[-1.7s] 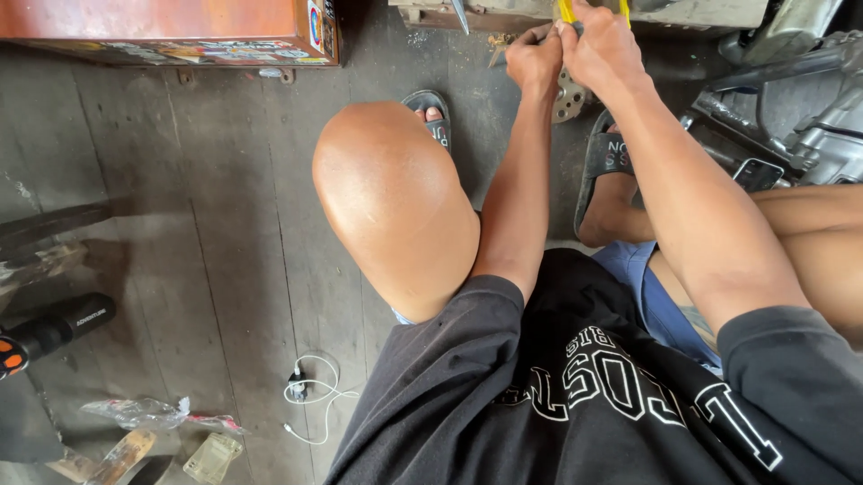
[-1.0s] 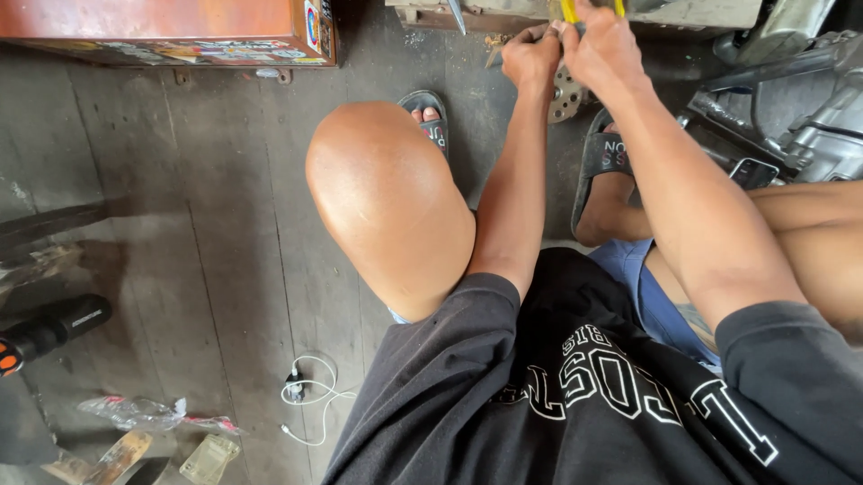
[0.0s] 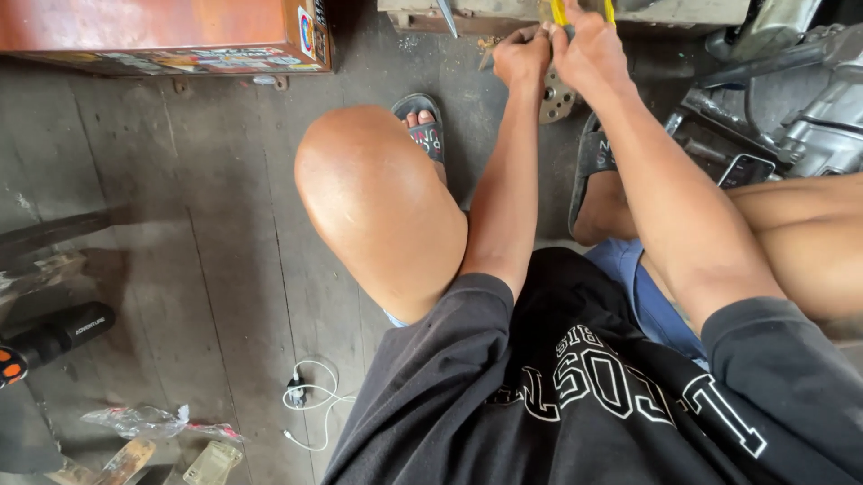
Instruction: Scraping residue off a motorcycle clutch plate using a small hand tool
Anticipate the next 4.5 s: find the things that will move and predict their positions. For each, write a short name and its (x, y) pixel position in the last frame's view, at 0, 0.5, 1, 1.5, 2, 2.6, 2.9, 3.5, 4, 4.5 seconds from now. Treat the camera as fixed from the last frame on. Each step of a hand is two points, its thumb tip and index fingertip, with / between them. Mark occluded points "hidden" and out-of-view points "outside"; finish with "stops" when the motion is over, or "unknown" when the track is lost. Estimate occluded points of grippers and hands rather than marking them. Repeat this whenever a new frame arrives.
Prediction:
yellow utility knife: (558, 15) (560, 15) (566, 17) (574, 20) (571, 18) (575, 21) (574, 12) (578, 12) (576, 17) (572, 19)
left hand: (545, 31)/(540, 37) (549, 36)/(546, 43) (565, 47)/(558, 54) (563, 39)/(555, 40) (556, 33)/(555, 39) (557, 36)/(556, 45) stops

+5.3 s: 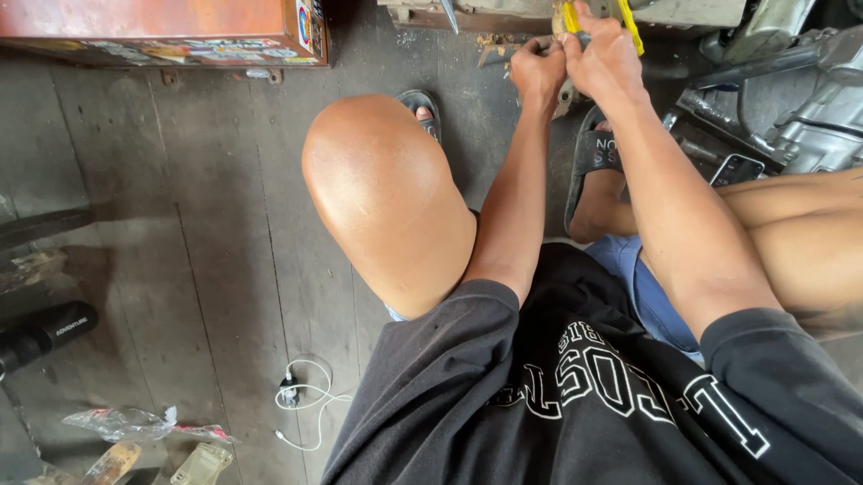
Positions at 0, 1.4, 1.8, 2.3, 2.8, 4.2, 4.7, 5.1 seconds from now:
left hand: (558, 38)/(556, 45) (549, 31)/(546, 34) stops
right hand: (572, 36)/(579, 7) (569, 42)/(576, 5) (569, 53)/(571, 15) (570, 39)/(579, 1) (568, 43)/(572, 8) (567, 35)/outside stops

